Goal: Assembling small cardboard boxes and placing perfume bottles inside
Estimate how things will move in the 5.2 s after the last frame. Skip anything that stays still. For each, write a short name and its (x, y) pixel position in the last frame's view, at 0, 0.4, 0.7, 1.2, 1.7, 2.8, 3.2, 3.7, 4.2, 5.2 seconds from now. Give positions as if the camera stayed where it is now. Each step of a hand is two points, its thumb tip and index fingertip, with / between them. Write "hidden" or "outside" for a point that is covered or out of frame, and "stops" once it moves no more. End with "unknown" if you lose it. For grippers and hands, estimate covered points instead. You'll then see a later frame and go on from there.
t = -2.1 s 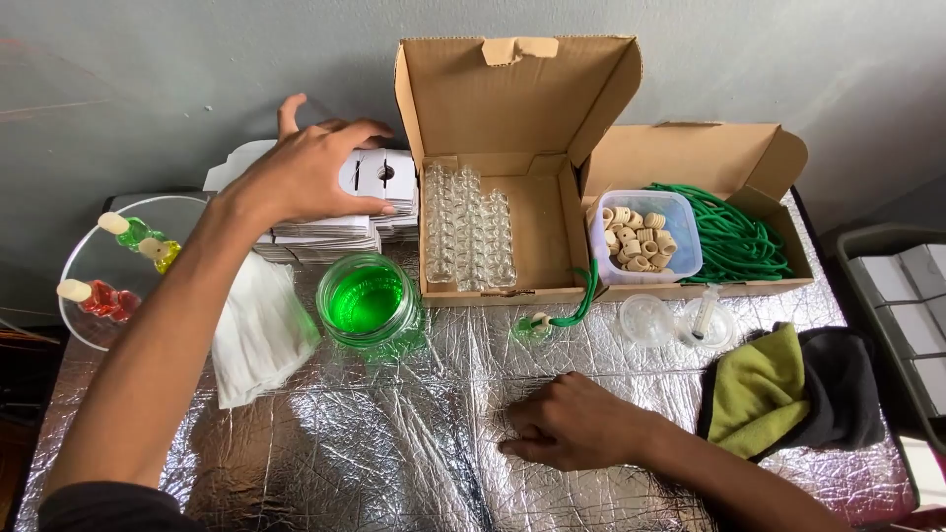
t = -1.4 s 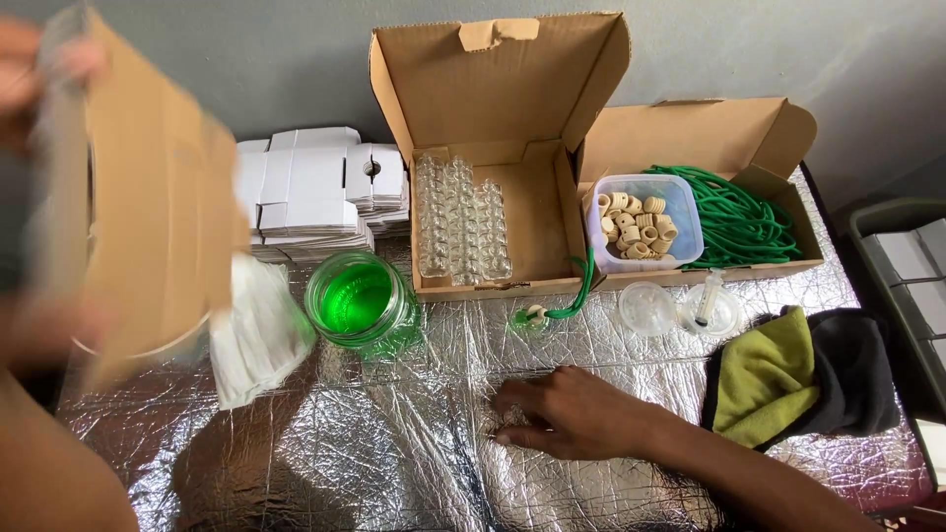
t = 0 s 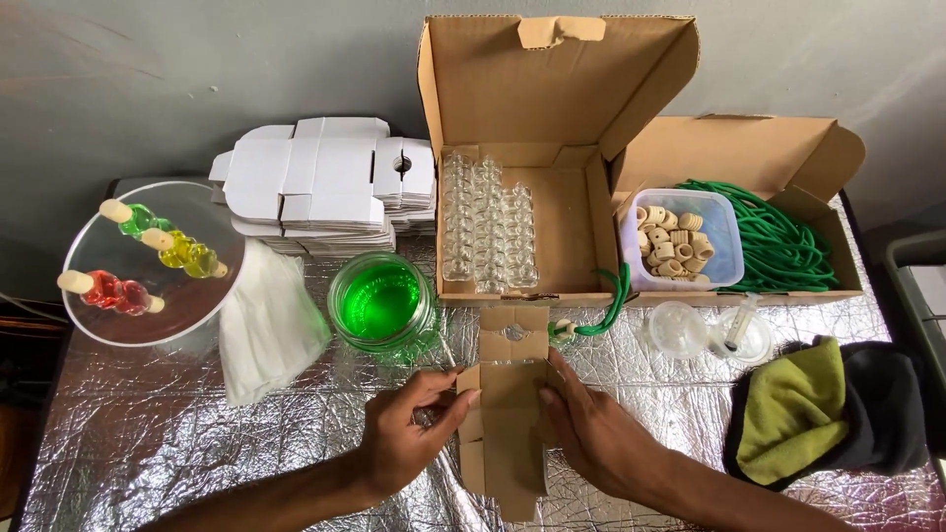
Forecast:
small folding cardboard box: (510, 411) (506, 418) (503, 419) (506, 434) (506, 447) (513, 464) (535, 473) (523, 380) (526, 358) (505, 347)
left hand: (474, 402)/(459, 381) (471, 394)/(477, 364) (467, 389)/(476, 362) (473, 402)/(480, 372) (486, 409)/(487, 379) (492, 429)/(504, 412) (489, 437)/(512, 399) (491, 467)/(510, 432) (517, 477)/(525, 434) (496, 416)/(490, 391)
right hand: (546, 405)/(544, 346) (538, 397)/(535, 408) (550, 384)/(522, 386) (546, 392)/(514, 365) (538, 399)/(514, 384) (514, 432)/(507, 412) (520, 432)/(511, 420) (584, 370)/(574, 366) (573, 374)/(565, 363) (540, 404)/(554, 409)

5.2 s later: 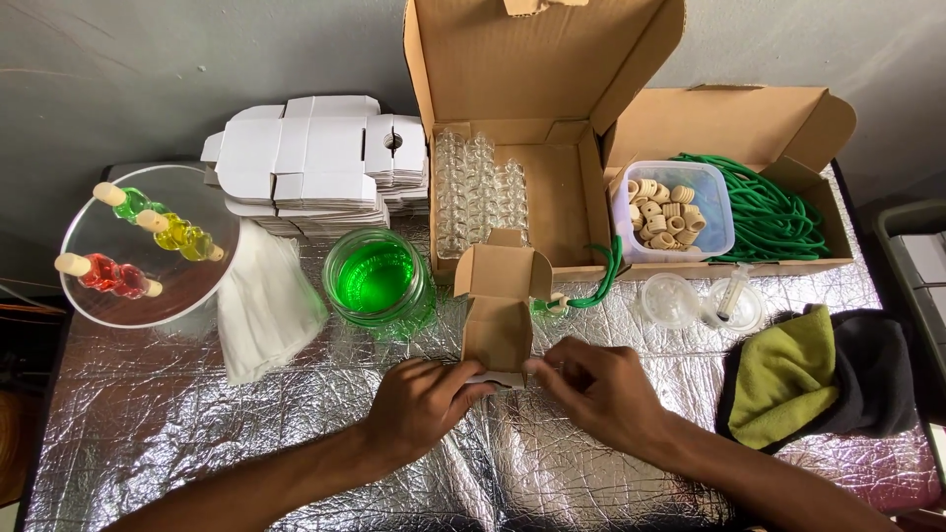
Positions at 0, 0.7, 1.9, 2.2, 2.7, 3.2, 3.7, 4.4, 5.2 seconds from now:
green perfume bottle with wooden cap and cord: (550, 309) (568, 301) (576, 312) stops
left hand: (491, 389)/(484, 366) (487, 394)/(490, 378) (485, 400)/(479, 358) (487, 410)/(481, 344) (486, 411)/(477, 342) (477, 375)/(471, 317) (484, 382)/(488, 358) (484, 389)/(485, 377) (476, 377)/(479, 355)
right hand: (533, 376)/(547, 381) (574, 309)/(575, 284) (540, 358)/(523, 316) (541, 346)/(523, 328) (543, 352)/(529, 336) (516, 388)/(518, 333) (519, 354)/(521, 300) (527, 351)/(521, 317) (528, 350)/(523, 317)

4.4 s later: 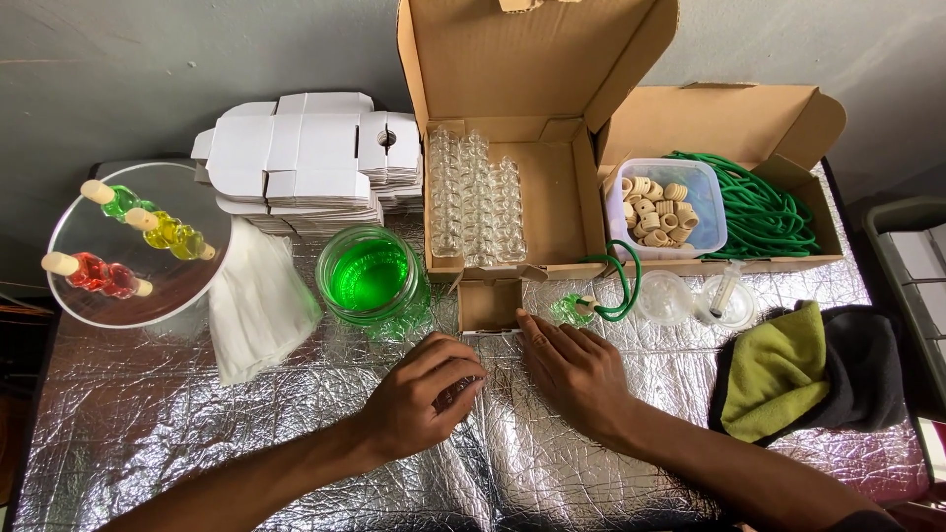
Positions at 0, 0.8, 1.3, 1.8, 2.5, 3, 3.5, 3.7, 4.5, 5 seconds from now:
green perfume bottle with wooden cap and cord: (572, 309) (572, 309) (572, 309) (580, 303) (489, 393) (475, 377) (476, 381) (476, 378) (481, 385) (486, 394)
left hand: (482, 386)/(483, 375) (474, 374)/(476, 352) (475, 379)/(475, 368) (477, 383)/(478, 372) (499, 437)/(487, 367) (477, 399)/(478, 349) (460, 389)/(483, 356) (463, 389)/(483, 353) (472, 400)/(483, 356) (466, 399)/(489, 368)
right hand: (524, 348)/(519, 314) (525, 348)/(521, 314) (558, 336)/(556, 315) (577, 319)/(588, 299) (517, 397)/(500, 367) (530, 382)/(518, 366) (531, 387)/(526, 382) (533, 385)/(531, 375) (523, 393)/(512, 374) (517, 413)/(519, 400)

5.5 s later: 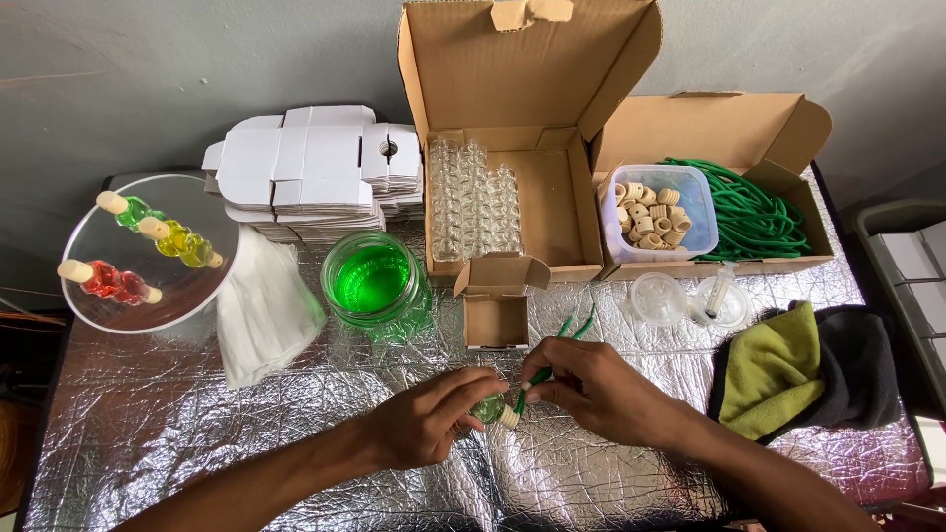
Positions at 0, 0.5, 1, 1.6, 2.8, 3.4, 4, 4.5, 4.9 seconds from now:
right hand: (529, 395)/(523, 385) (543, 384)/(532, 377) (536, 402)/(518, 381) (545, 391)/(536, 387) (531, 418)/(515, 406) (530, 394)/(527, 392) (532, 419)/(523, 406) (527, 426)/(517, 414) (525, 436)/(513, 422)

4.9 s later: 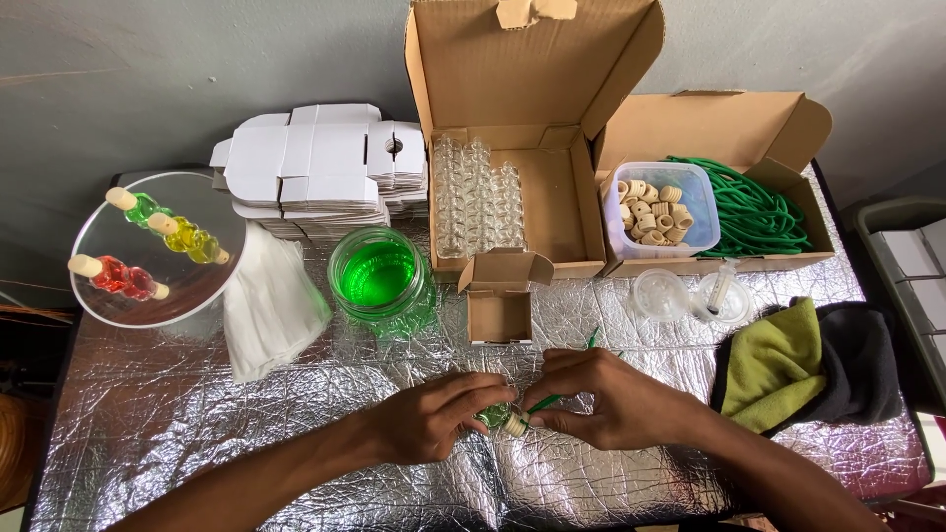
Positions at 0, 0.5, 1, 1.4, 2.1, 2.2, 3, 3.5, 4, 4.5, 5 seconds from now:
small folding cardboard box: (501, 301) (501, 301) (501, 301) (501, 301) (501, 297) (501, 296) (520, 310) stops
green perfume bottle with wooden cap and cord: (498, 415) (498, 413) (496, 387) (514, 324) (500, 328) (500, 330) (522, 347) (519, 349) (513, 347) (524, 355) (525, 352)
left hand: (455, 408)/(510, 397) (460, 407)/(506, 395) (490, 410)/(494, 363) (491, 383)/(482, 324) (493, 380)/(489, 342) (491, 378)/(487, 343) (500, 405)/(510, 362) (492, 385)/(485, 340) (493, 391)/(492, 344) (498, 397)/(510, 360) (502, 404)/(511, 358)
right hand: (529, 428)/(517, 414) (524, 431)/(517, 418) (517, 414)/(511, 372) (534, 344)/(535, 323) (516, 344)/(526, 296) (520, 347)/(529, 295) (545, 333)/(534, 317) (543, 330)/(545, 317) (548, 322)/(543, 323) (545, 326)/(539, 314) (542, 342)/(531, 324)

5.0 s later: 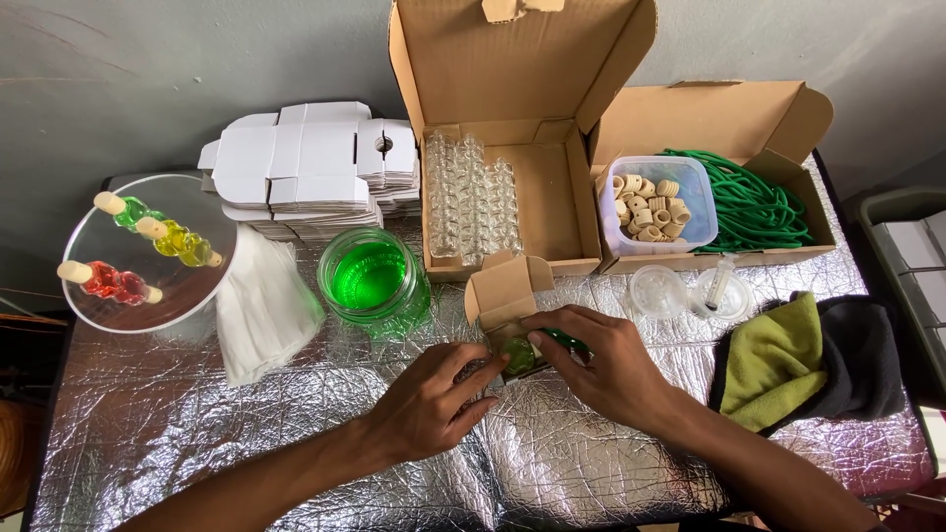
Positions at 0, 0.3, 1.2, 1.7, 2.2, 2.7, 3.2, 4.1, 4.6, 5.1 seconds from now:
left hand: (497, 405)/(506, 359) (498, 404)/(503, 360) (497, 403)/(502, 354) (497, 406)/(498, 372) (502, 421)/(514, 370) (500, 412)/(504, 357) (506, 426)/(512, 377) (503, 425)/(515, 370) stops
right hand: (535, 342)/(524, 324) (552, 329)/(547, 309) (525, 366)/(510, 355) (526, 374)/(521, 370) (528, 369)/(509, 364) (538, 355)/(515, 344) (529, 362)/(519, 343) (521, 373)/(520, 358) stops

